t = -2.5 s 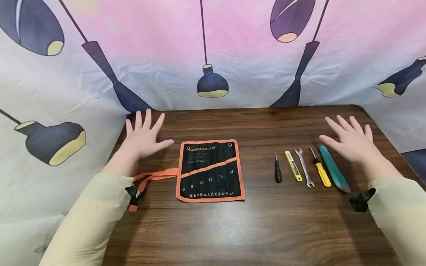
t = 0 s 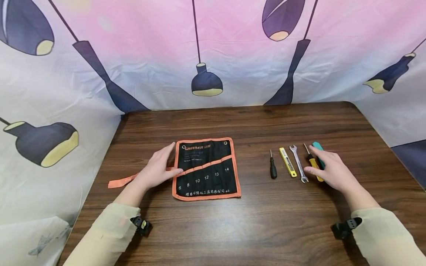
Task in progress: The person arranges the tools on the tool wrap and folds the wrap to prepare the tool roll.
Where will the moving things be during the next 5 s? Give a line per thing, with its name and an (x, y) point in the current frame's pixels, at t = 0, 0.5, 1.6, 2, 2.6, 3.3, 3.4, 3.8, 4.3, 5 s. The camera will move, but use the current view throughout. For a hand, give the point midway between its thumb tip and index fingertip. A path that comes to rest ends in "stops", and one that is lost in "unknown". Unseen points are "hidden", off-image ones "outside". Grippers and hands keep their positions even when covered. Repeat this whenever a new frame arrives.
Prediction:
black tool wrap with orange trim: (206, 169) (206, 169) (200, 175) (199, 176) stops
left hand: (172, 157) (180, 162) (176, 170) (188, 173) (190, 175) (186, 172) (188, 172) (188, 176) (182, 175) (188, 178)

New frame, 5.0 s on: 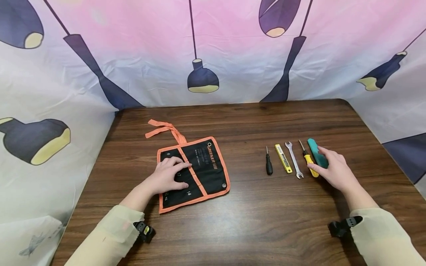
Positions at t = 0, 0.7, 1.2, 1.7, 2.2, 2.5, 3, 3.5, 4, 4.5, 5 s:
teal utility knife: (319, 156) (319, 156) (324, 162) (325, 159) (317, 149) (305, 145) (279, 158) (268, 171) (254, 177) (242, 187) (230, 192)
left hand: (185, 175) (180, 175) (180, 174) (181, 174) (182, 177) (182, 179) (187, 189) (188, 196) (190, 198) stops
right hand: (310, 155) (318, 158) (322, 159) (324, 160) (315, 151) (302, 149) (278, 156) (265, 167) (252, 175) (242, 184) (231, 189)

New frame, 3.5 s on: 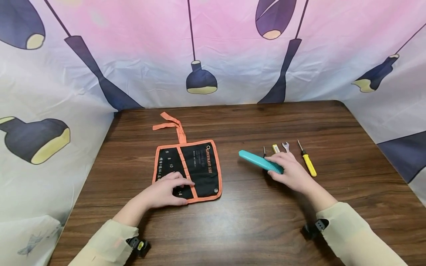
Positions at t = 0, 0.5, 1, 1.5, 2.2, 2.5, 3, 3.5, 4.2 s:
teal utility knife: (262, 163) (249, 172) (238, 181) (227, 187) (216, 191) (218, 190) (214, 191) (209, 192) (215, 191)
right hand: (262, 166) (249, 174) (240, 183) (228, 188) (217, 191) (219, 190) (215, 191) (209, 192) (226, 189)

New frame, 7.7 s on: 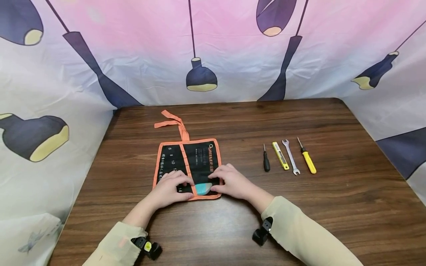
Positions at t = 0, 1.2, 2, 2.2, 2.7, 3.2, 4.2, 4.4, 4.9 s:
yellow-handled screwdriver: (307, 158) (307, 158) (307, 158) (307, 158) (307, 157) (307, 156) (298, 153) (289, 152) (265, 157)
right hand: (204, 184) (269, 148) (300, 151) (304, 154) (303, 159) (306, 163) (301, 158) (294, 158) (269, 161)

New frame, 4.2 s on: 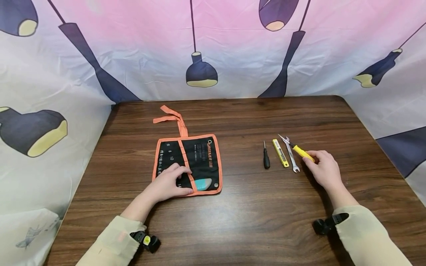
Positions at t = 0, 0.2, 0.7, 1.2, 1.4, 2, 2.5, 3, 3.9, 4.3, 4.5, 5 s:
yellow-handled screwdriver: (300, 151) (291, 150) (266, 155) (247, 162) (238, 165) (219, 169) (213, 171) (204, 172) (199, 172) stops
right hand: (302, 156) (294, 156) (269, 159) (250, 164) (241, 166) (222, 169) (215, 170) (205, 173) stops

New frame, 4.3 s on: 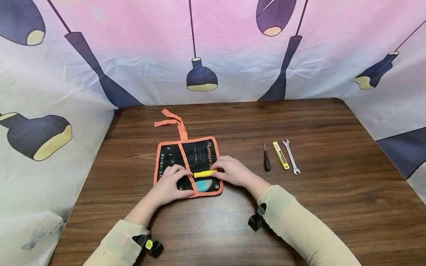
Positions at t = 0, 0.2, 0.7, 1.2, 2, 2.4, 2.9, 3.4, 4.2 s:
right hand: (205, 174) (205, 173) (203, 175) (201, 175) (199, 174) (193, 174) (194, 174) (207, 168) (230, 163)

